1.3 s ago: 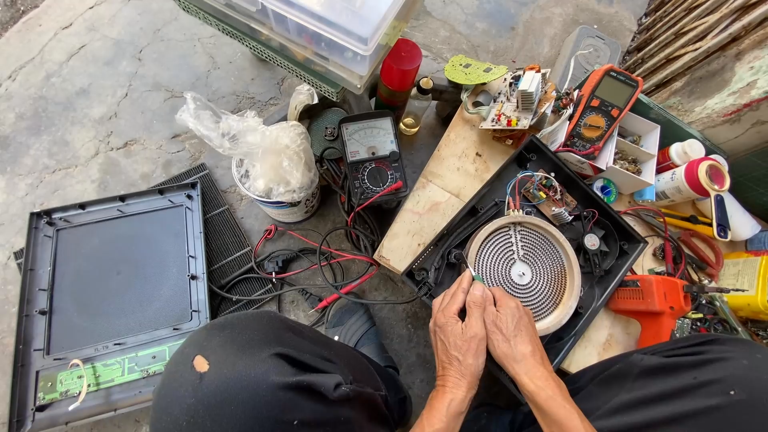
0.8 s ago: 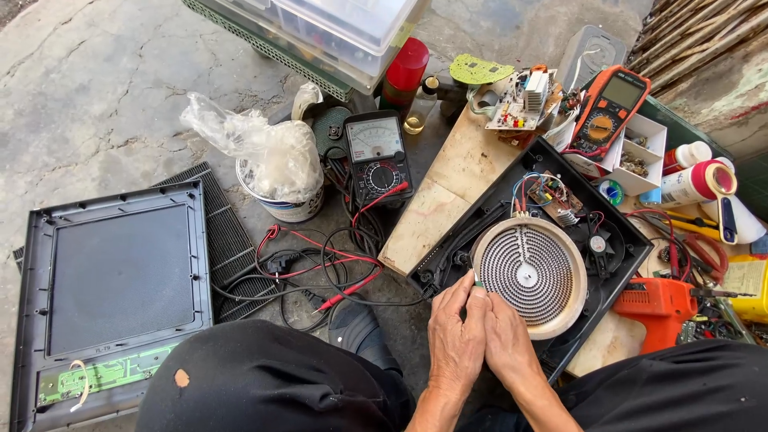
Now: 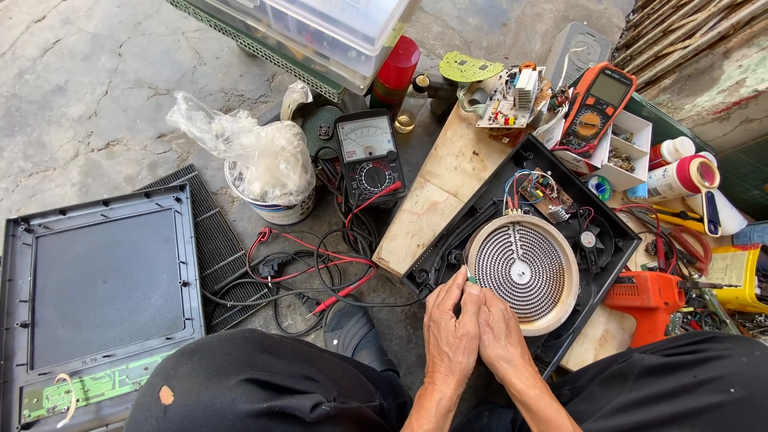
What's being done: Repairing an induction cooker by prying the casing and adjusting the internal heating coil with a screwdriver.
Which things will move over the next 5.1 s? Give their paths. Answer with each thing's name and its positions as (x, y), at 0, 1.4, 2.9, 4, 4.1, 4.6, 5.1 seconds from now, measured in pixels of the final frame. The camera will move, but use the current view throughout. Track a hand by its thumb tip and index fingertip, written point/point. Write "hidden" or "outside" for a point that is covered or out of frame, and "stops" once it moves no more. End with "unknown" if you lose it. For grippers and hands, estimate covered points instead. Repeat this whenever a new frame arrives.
green-handled metal hand tool: (473, 280) (470, 272) (476, 268) (472, 268) (473, 269) (470, 272) (511, 279)
left hand: (475, 292)/(467, 272) (466, 280)/(466, 264) (497, 286)/(469, 261) (487, 284)/(468, 262) (484, 286)/(468, 264) (485, 287)/(465, 267) (457, 275)/(452, 255)
right hand: (473, 293)/(467, 311) (463, 290)/(467, 303) (484, 274)/(493, 307) (477, 285)/(486, 303) (476, 287)/(483, 303) (478, 294)/(486, 307) (515, 282)/(520, 322)

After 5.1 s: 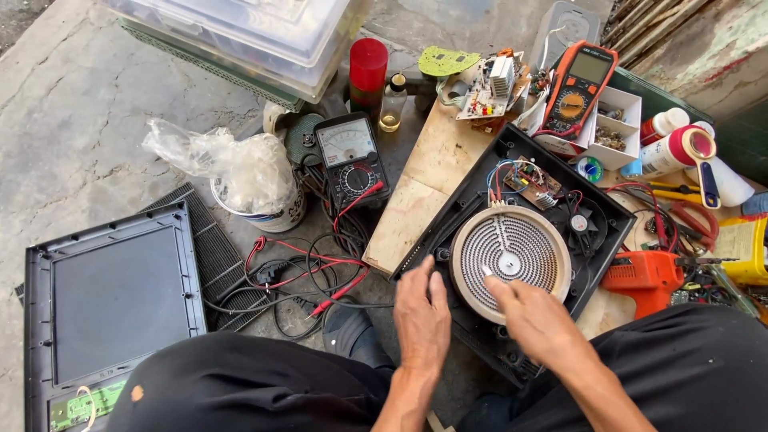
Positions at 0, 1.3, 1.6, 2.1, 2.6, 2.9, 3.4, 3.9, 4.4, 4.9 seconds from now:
open black cooker base with round heating coil: (514, 250) (527, 243) (524, 245) (526, 243) (526, 233) (527, 217) (527, 227) (519, 248) (494, 236) (484, 257)
green-handled metal hand tool: (492, 277) (569, 305) (566, 303) (566, 303) (569, 277) (509, 230) (598, 313) (632, 286) (595, 199) (566, 181)
left hand: (437, 279)/(432, 259) (443, 260)/(444, 237) (442, 261)/(441, 245) (447, 256)/(445, 242) (448, 248)/(442, 236) (446, 240)/(443, 226) (454, 201)/(439, 204) (434, 249)/(428, 258) (427, 296)/(415, 287) (452, 342)/(430, 328)
right hand: (495, 281)/(506, 321) (544, 293)/(548, 301) (542, 294)/(546, 304) (542, 291)/(545, 301) (555, 259)/(532, 277) (501, 230)/(502, 230) (580, 305)/(580, 313) (611, 278)/(604, 279) (581, 199)/(573, 211) (555, 181)/(557, 198)

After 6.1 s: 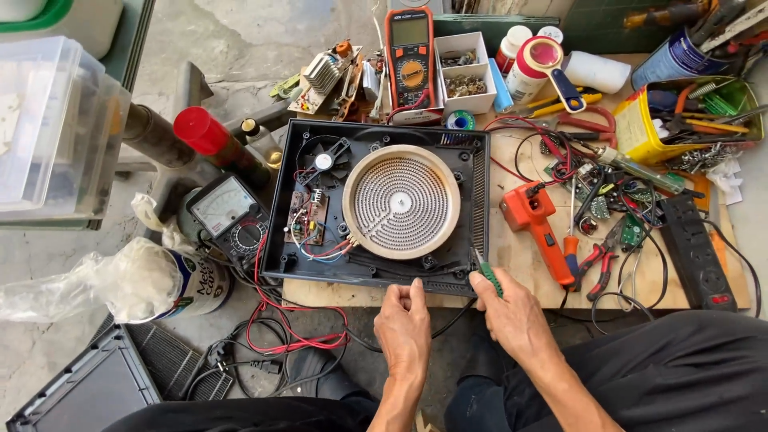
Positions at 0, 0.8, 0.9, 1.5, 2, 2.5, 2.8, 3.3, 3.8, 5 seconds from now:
green-handled metal hand tool: (490, 277) (468, 279) (466, 279) (461, 277) (440, 286) (439, 280) (437, 277) (436, 276) (444, 274) (447, 273)
left hand: (416, 284)/(417, 301) (448, 284)/(421, 266) (441, 284)/(423, 266) (402, 264)/(379, 185) (406, 265)/(375, 189) stops
right hand: (477, 278)/(474, 289) (477, 284)/(464, 305) (475, 284)/(462, 305) (471, 282)/(463, 312) (445, 290)/(446, 313) (442, 286)/(454, 309) (439, 281)/(454, 306) (440, 283)/(459, 308) (449, 278)/(471, 297) (452, 274)/(469, 298)

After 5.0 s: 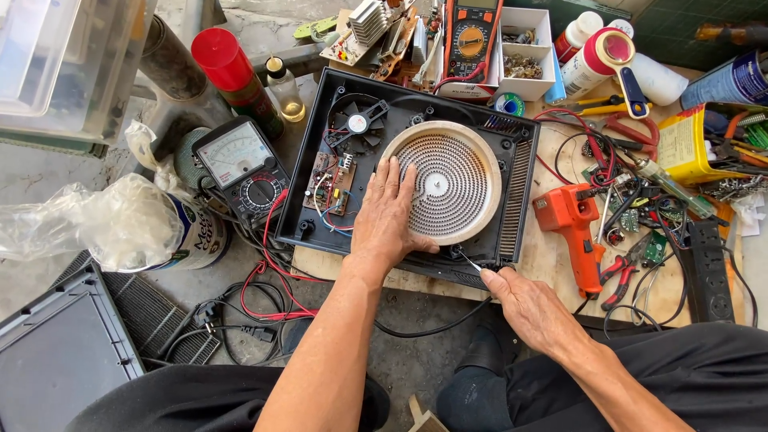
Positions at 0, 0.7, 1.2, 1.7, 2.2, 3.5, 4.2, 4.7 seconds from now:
right hand: (490, 274)/(500, 302) (483, 264)/(493, 298) (492, 261)/(497, 304) (484, 264)/(490, 295) (488, 271)/(501, 295) (484, 267)/(497, 280) (478, 256)/(494, 277) (488, 261)/(501, 286)

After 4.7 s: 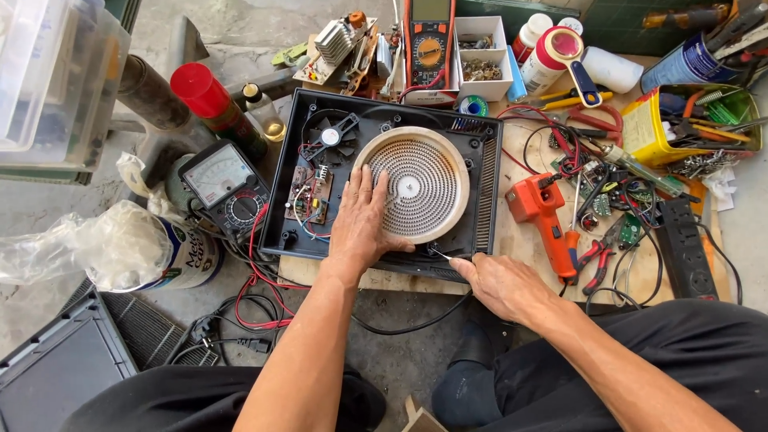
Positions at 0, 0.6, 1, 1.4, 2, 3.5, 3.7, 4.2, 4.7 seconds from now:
green-handled metal hand tool: (454, 260) (451, 260) (451, 257) (452, 260) (452, 261) (450, 258) (451, 255) (440, 266) (444, 308)
right hand: (455, 257)/(474, 280) (454, 254)/(470, 282) (455, 250)/(475, 282) (454, 255)/(475, 282) (453, 258)/(473, 277) (453, 253)/(475, 271) (454, 255)/(476, 268) (444, 263)/(467, 279) (452, 321)/(471, 311)

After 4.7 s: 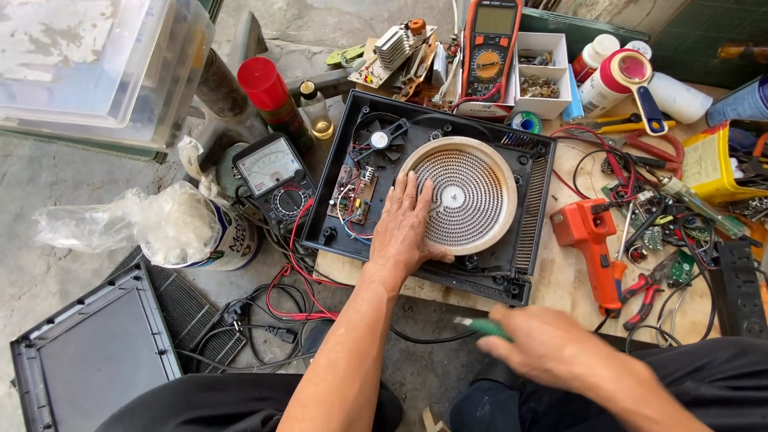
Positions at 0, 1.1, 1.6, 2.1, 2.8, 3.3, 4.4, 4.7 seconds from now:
green-handled metal hand tool: (484, 326) (515, 280) stops
left hand: (446, 266)/(430, 181) (353, 293)/(329, 272) unknown
right hand: (491, 341)/(512, 333) (518, 278)/(527, 295) (518, 282)/(525, 295) (514, 283)/(522, 293) (518, 278)/(520, 297) (516, 278)/(520, 292) (510, 281)/(527, 293) (508, 281)/(527, 291)

